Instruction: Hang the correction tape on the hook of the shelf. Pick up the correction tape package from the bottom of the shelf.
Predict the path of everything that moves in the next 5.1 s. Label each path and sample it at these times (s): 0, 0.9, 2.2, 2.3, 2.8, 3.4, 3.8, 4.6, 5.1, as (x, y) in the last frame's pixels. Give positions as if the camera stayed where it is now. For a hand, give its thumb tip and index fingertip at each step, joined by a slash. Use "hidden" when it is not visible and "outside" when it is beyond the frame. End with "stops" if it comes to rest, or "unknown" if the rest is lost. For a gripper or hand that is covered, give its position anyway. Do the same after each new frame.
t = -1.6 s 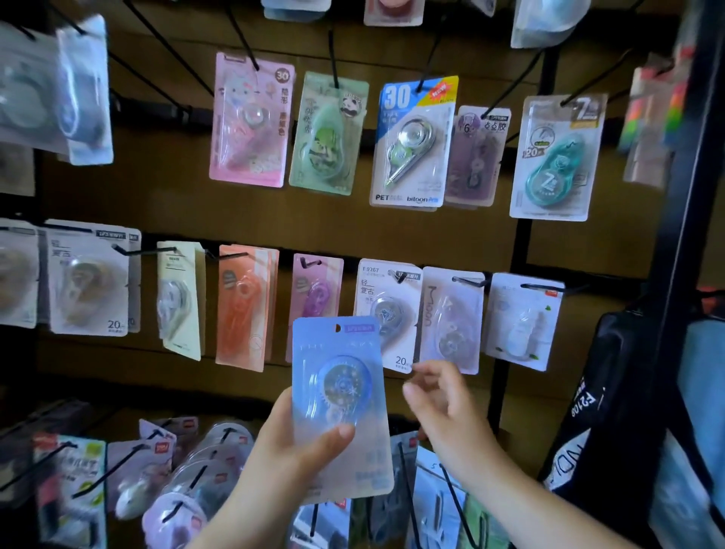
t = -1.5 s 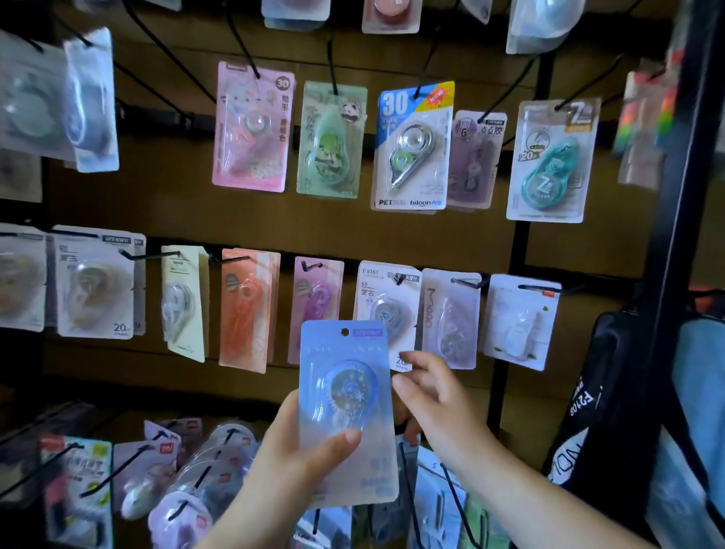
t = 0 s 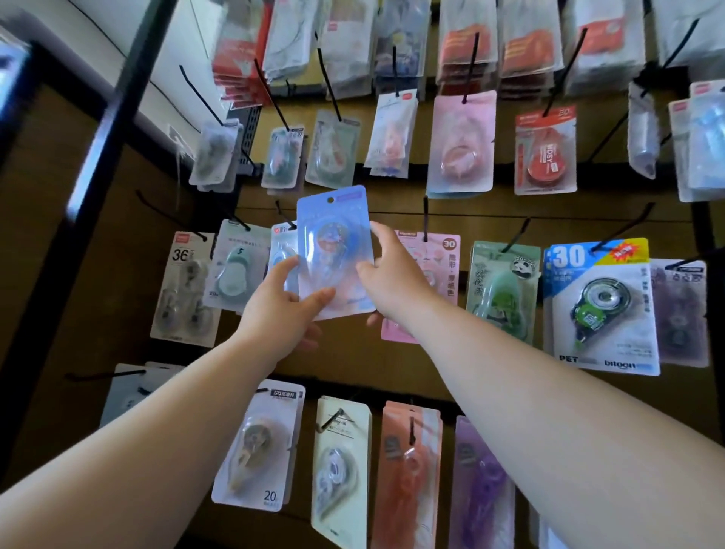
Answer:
blue correction tape pack: (335, 251) (334, 260) (337, 239) (337, 238) (346, 261) (360, 284) (374, 291) stops
left hand: (333, 280)/(299, 245) (329, 302)/(295, 257) (320, 265)/(293, 228) (319, 263)/(294, 226) (325, 295)/(311, 267) (345, 323)/(330, 296) (330, 388)/(352, 401) outside outside
right hand: (361, 259)/(364, 215) (363, 239)/(355, 189) (373, 231)/(365, 196) (371, 225)/(365, 193) (379, 247)/(376, 210) (384, 280)/(382, 246) (424, 355)/(407, 353) outside outside

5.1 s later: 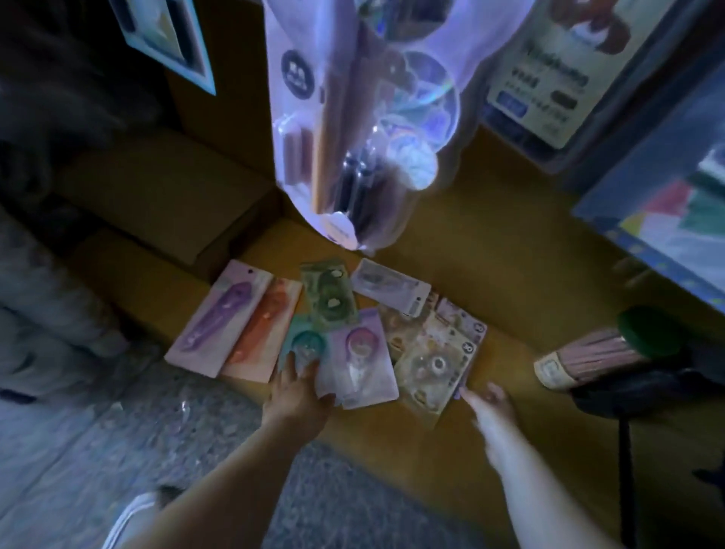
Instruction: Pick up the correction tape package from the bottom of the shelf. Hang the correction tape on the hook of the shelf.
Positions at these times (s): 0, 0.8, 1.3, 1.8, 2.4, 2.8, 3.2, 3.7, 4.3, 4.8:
yellow cartoon correction tape pack: (435, 364) (428, 366) (435, 390) (352, 393) (376, 417) outside hidden hidden hidden hidden
purple cartoon correction tape pack: (462, 323) (462, 323) (438, 323) (371, 320) (384, 335) (434, 381) hidden hidden hidden hidden
pink round correction tape pack: (362, 358) (362, 358) (362, 358) hidden hidden hidden outside hidden hidden hidden
teal correction tape pack: (306, 349) (306, 349) (323, 369) (310, 355) (322, 386) (313, 482) hidden hidden hidden hidden
left hand: (332, 385)/(315, 342) (338, 402)/(334, 367) (326, 389)/(324, 378) (339, 374)/(320, 366) (327, 378)/(321, 385) (329, 463)/(325, 450) unknown
right hand: (454, 387)/(478, 383) (426, 363)/(426, 364) (441, 385)/(436, 380) (353, 387)/(378, 366) (378, 411)/(383, 392) outside/(453, 472) unknown

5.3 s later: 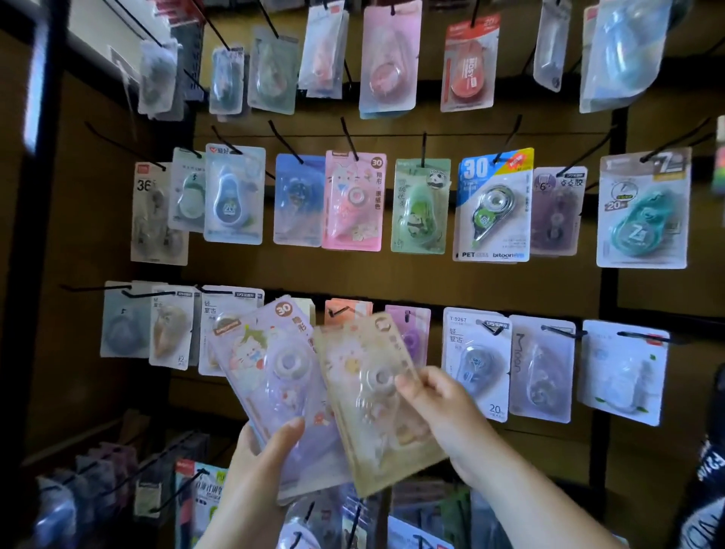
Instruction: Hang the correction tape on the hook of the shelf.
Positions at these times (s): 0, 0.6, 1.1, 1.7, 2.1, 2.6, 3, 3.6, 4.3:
yellow cartoon correction tape pack: (377, 402) (336, 172) (335, 177) (346, 201) (319, 193) (319, 193) (319, 193) (319, 193) hidden
purple cartoon correction tape pack: (283, 396) (224, 338) (215, 337) (206, 333) (212, 307) (241, 276) (309, 195) (323, 178) (279, 212)
pink round correction tape pack: hidden (258, 429) (252, 428) (245, 423) (255, 401) (258, 373) (255, 342) (243, 350) (236, 355)
teal correction tape pack: hidden hidden hidden hidden hidden (204, 318) (203, 318) (192, 322) (185, 332)
left hand: (324, 433)/(298, 392) (232, 391)/(255, 367) (224, 396)/(244, 358) (222, 386)/(236, 347) (237, 353)/(237, 322) (258, 339)/(246, 313) (249, 342)/(245, 314) (240, 355)/(237, 324) (242, 352)/(221, 332)
right hand: (387, 374)/(389, 387) (359, 151)/(365, 166) (356, 155)/(360, 165) (362, 192)/(384, 191) (270, 222)/(278, 237) (284, 253)/(287, 263) (363, 172)/(362, 183) (360, 148)/(365, 159) (325, 211)/(333, 189)

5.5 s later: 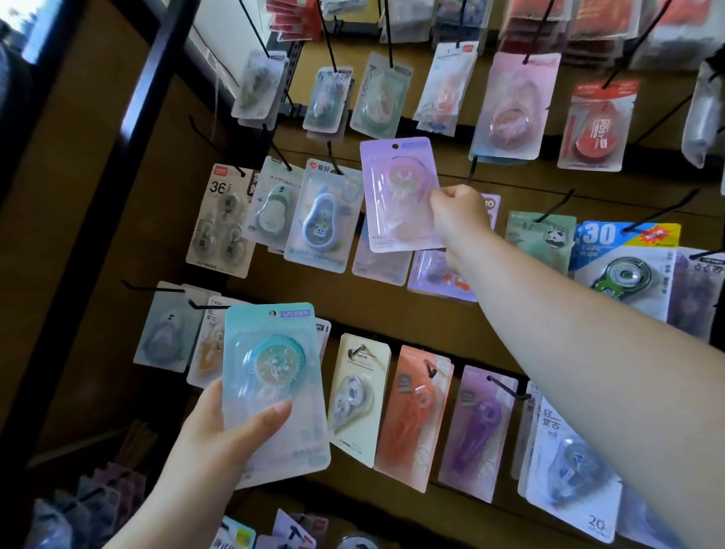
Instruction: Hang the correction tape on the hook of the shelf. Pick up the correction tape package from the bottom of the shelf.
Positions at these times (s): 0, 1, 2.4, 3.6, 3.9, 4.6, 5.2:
teal correction tape pack: (275, 391) (333, 266) (390, 229) hidden hidden hidden hidden
left hand: (293, 400)/(277, 371) (348, 274)/(333, 249) (376, 257)/(354, 220) outside outside outside outside
right hand: (435, 193)/(422, 190) (367, 213)/(373, 212) (412, 232)/(423, 179) outside outside outside outside

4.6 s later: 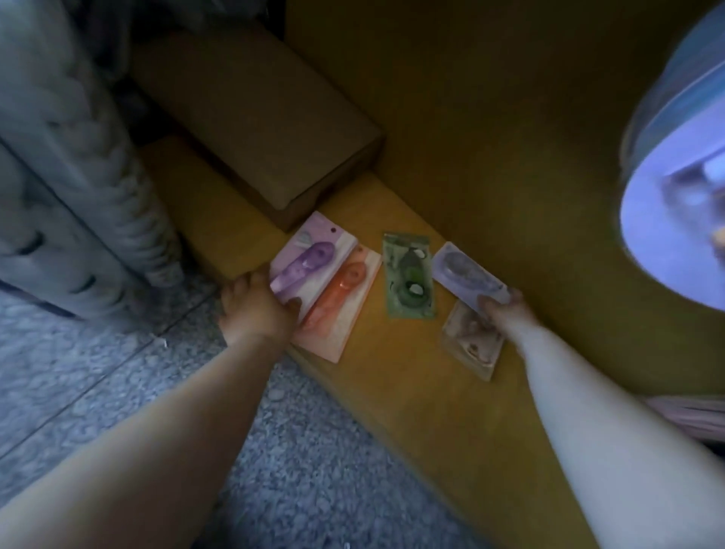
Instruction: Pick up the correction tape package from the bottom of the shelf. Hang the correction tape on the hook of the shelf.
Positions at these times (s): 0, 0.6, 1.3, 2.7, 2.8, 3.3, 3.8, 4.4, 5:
pale lavender Moon correction tape pack: (469, 280) (446, 306) (440, 321) hidden hidden hidden hidden hidden hidden
purple pen-style correction tape pack: (304, 267) (316, 288) (310, 282) hidden hidden hidden hidden hidden hidden
purple pen-style correction tape pack: hidden (293, 249) (325, 361) hidden hidden hidden hidden hidden hidden
left hand: (295, 297)/(261, 263) (318, 322)/(293, 310) (338, 317)/(315, 297) unknown
right hand: (478, 299)/(491, 292) (450, 367)/(450, 339) (442, 345)/(459, 317) unknown

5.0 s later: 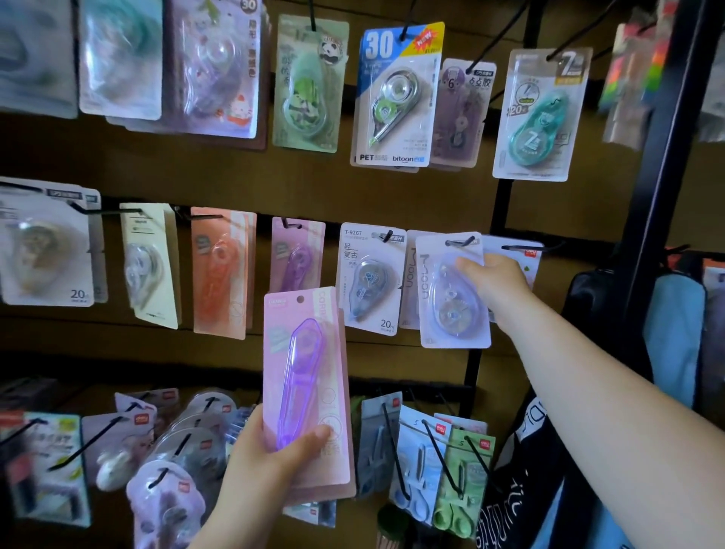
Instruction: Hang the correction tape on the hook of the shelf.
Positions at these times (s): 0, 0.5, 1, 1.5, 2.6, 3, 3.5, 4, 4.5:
pale lavender Moon correction tape pack: (452, 290) (441, 279) (431, 280) stops
purple pen-style correction tape pack: (305, 388) (249, 392) (247, 382) (273, 315) (297, 287) (295, 281) (291, 326) hidden hidden
purple pen-style correction tape pack: (323, 492) (257, 508) (256, 500) (222, 370) (179, 367) (173, 363) (247, 307) (265, 302) (291, 285)
left hand: (345, 427)/(311, 397) (273, 431)/(246, 411) (277, 423)/(246, 402) (283, 393)/(243, 367) (197, 393)/(175, 364) (190, 392)/(171, 360) (246, 349)/(215, 295) (254, 332)/(228, 284) (288, 316)/(264, 276)
right hand: (458, 256)/(454, 262) (447, 255)/(467, 251) (283, 345)/(288, 345) (317, 280)/(314, 297) (324, 259)/(322, 265) (325, 262)/(325, 258) (293, 248)/(289, 241) (308, 247)/(308, 242) (315, 241)/(316, 239)

